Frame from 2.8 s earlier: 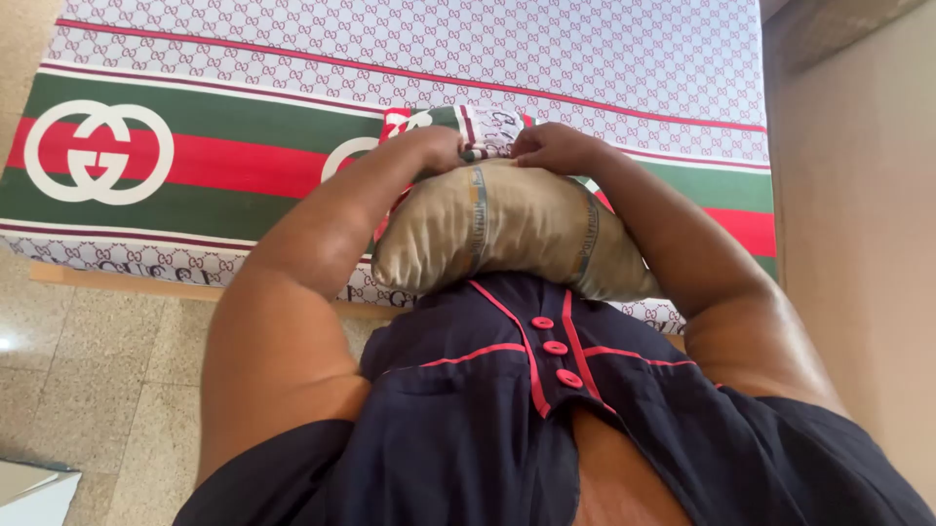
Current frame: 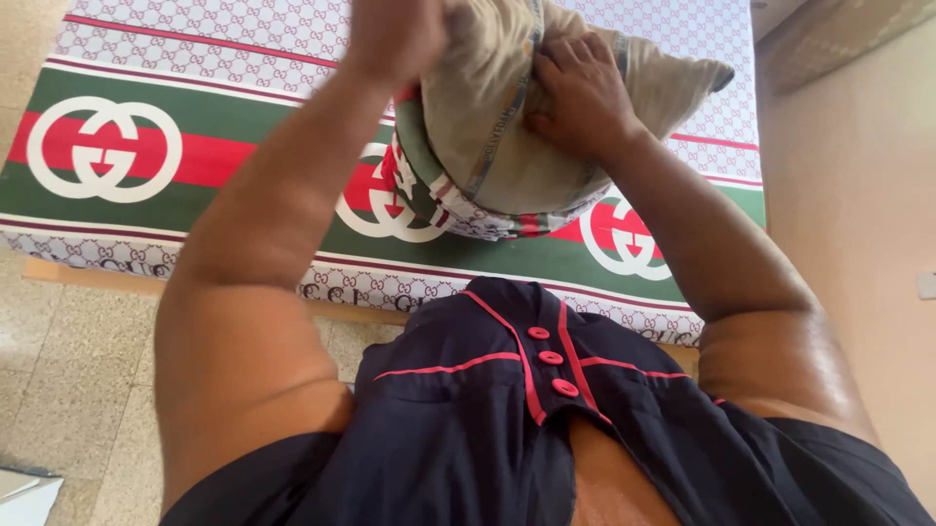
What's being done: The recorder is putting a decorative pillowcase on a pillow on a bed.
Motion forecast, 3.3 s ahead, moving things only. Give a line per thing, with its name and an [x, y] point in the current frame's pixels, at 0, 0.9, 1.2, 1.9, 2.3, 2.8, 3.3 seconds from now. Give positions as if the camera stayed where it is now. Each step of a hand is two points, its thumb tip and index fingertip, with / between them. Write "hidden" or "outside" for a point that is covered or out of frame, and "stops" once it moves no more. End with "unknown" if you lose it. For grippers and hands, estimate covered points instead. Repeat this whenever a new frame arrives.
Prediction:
khaki pillow: [534, 102] [539, 97] [539, 80] [551, 60] [544, 53] [553, 53] [562, 40]
green, red and white patterned pillowcase: [475, 205] [466, 197] [497, 199] [493, 173] [508, 155] [510, 146] [517, 131]
right hand: [530, 117]/[535, 54] [540, 105]/[545, 37] [550, 140]/[541, 125] [546, 152]/[553, 131] [586, 123]/[591, 113] [633, 130]/[630, 112] [678, 110]/[686, 91]

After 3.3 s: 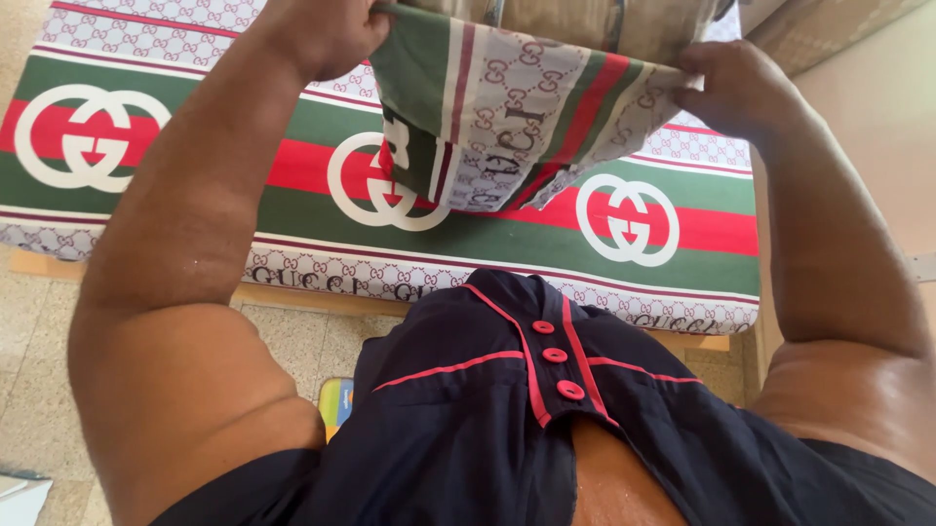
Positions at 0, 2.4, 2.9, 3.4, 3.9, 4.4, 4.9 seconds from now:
khaki pillow: [563, 20] hidden hidden [541, 39] [529, 60] [444, 36] [319, 138]
green, red and white patterned pillowcase: [515, 114] [505, 80] [508, 112] [511, 138] [514, 152] [467, 130] [455, 170]
left hand: [388, 14]/[382, 10] [344, 17]/outside unknown

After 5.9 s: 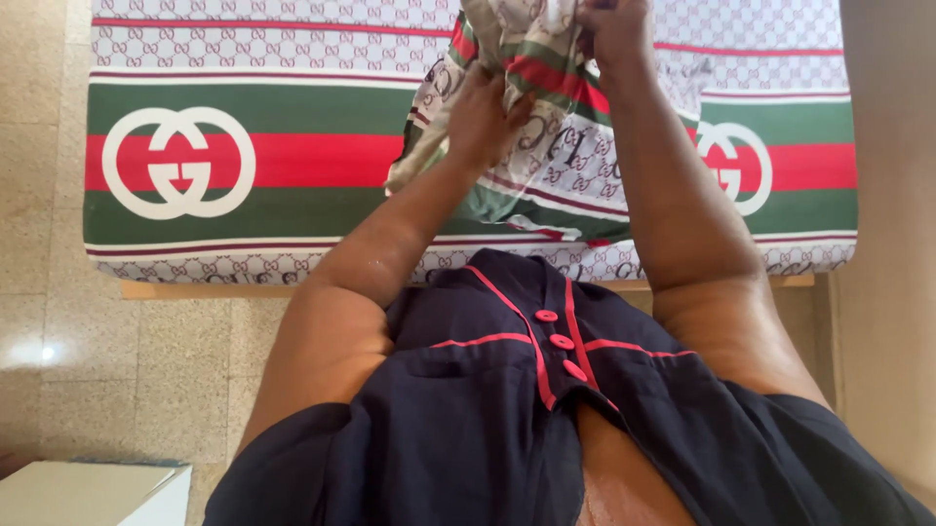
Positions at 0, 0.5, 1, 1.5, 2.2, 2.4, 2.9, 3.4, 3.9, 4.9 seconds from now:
khaki pillow: [404, 153] [405, 163] [384, 167] [388, 161] [425, 90] [420, 94] [424, 116] [427, 91] [429, 109] [387, 152]
green, red and white patterned pillowcase: [548, 134] [547, 139] [538, 139] [541, 150] [542, 152] [537, 152] [541, 164] [547, 158] [540, 155] [532, 158]
left hand: [532, 94]/[512, 76] [522, 102]/[502, 40] [486, 79]/[483, 62] [541, 116]/[503, 61] [499, 66]/[514, 54] [493, 60]/[509, 44] [541, 110]/[550, 97] [554, 109]/[531, 59] [523, 58]/[543, 46] [464, 69]/[462, 48]
right hand: [578, 13]/[584, 11] outside/[576, 7] [538, 45]/[550, 75] [546, 19]/[551, 34] [550, 20]/[545, 31] [533, 48]/[518, 29] [537, 56]/[538, 11] [583, 8]/[573, 17] [529, 58]/[529, 30] [508, 81]/[506, 63]

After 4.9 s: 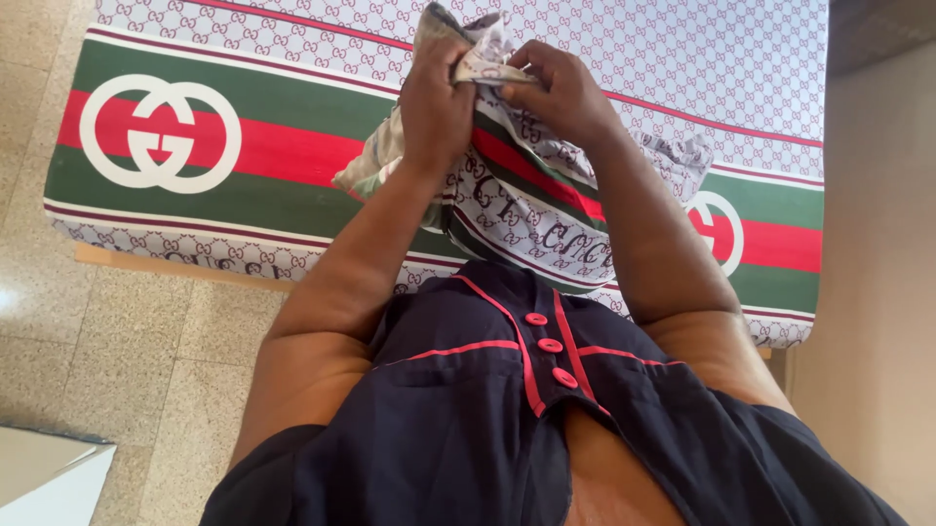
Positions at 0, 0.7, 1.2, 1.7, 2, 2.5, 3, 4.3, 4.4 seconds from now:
khaki pillow: [386, 143] [381, 148] [383, 161] [400, 179] [400, 177] [362, 207] hidden [440, 133] [436, 133]
green, red and white patterned pillowcase: [526, 168] [527, 168] [529, 173] [537, 182] [537, 186] [531, 186] [538, 186] [569, 162] [569, 159]
left hand: [472, 73]/[473, 53] [485, 88]/[480, 62] [471, 76]/[475, 59] [501, 75]/[528, 69] [484, 69]/[518, 67] [489, 67]/[510, 75] [498, 100]/[495, 97] [582, 143]/[552, 79] [547, 146]/[536, 79]
right hand: [512, 91]/[513, 74] [532, 62]/[527, 66] [511, 74]/[508, 58] [537, 58]/[546, 36] [538, 117]/[543, 85] [525, 146]/[537, 110] [569, 126]/[586, 105] [633, 64]/[651, 52] [630, 64]/[650, 52]

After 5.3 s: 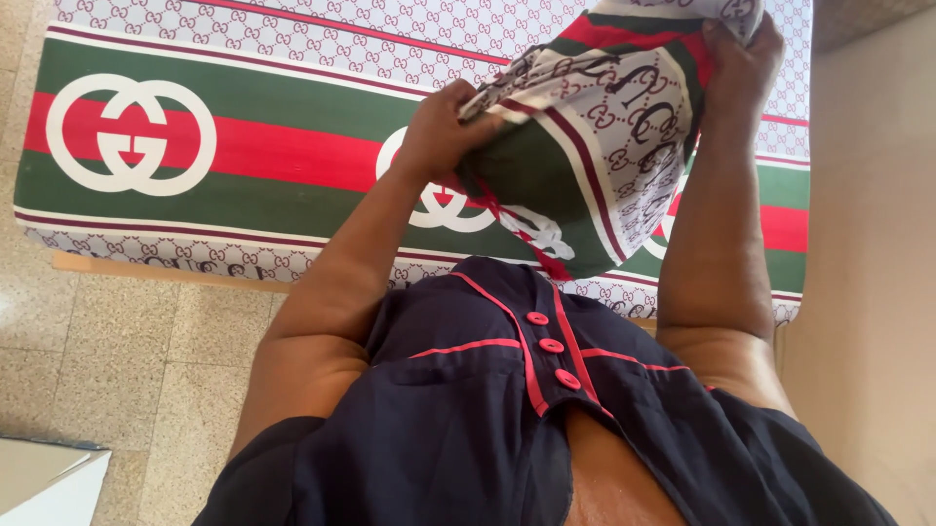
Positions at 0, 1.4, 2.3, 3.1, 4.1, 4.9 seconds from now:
green, red and white patterned pillowcase: [592, 139] [571, 132] [570, 128] [572, 126] [584, 118] [583, 115]
left hand: [486, 108]/[470, 105] [471, 96]/[496, 93] [479, 79]/[508, 73] [503, 81]/[535, 84] [530, 87]/[548, 76] [537, 82]/[545, 79]
right hand: [708, 28]/[718, 9] [572, 71]/[593, 28] [534, 142]/[543, 72] [574, 86]/[569, 85] [586, 83]/[584, 88] [584, 99]/[580, 101]

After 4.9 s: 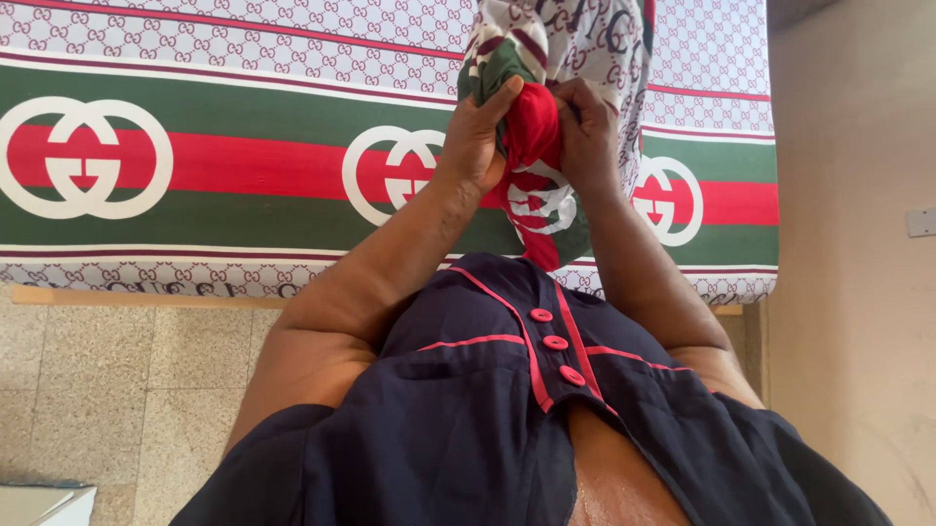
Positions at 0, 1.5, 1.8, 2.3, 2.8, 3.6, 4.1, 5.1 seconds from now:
green, red and white patterned pillowcase: [559, 114] [549, 108] [548, 108] [562, 99] [564, 100] [564, 125] [534, 125] [516, 140]
left hand: [512, 84]/[519, 80] [487, 75]/[501, 65] [436, 67]/[451, 62] [457, 27]/[460, 33] [509, 54]/[508, 33] [520, 75]/[519, 71] [495, 44]/[495, 28] [473, 84]/[477, 77]
right hand: [559, 98]/[555, 100] [561, 109]/[571, 104] [588, 105]/[597, 102] [582, 133]/[602, 129] [516, 200]/[538, 181] [624, 46]/outside [589, 26]/outside [514, 141]/[526, 102]

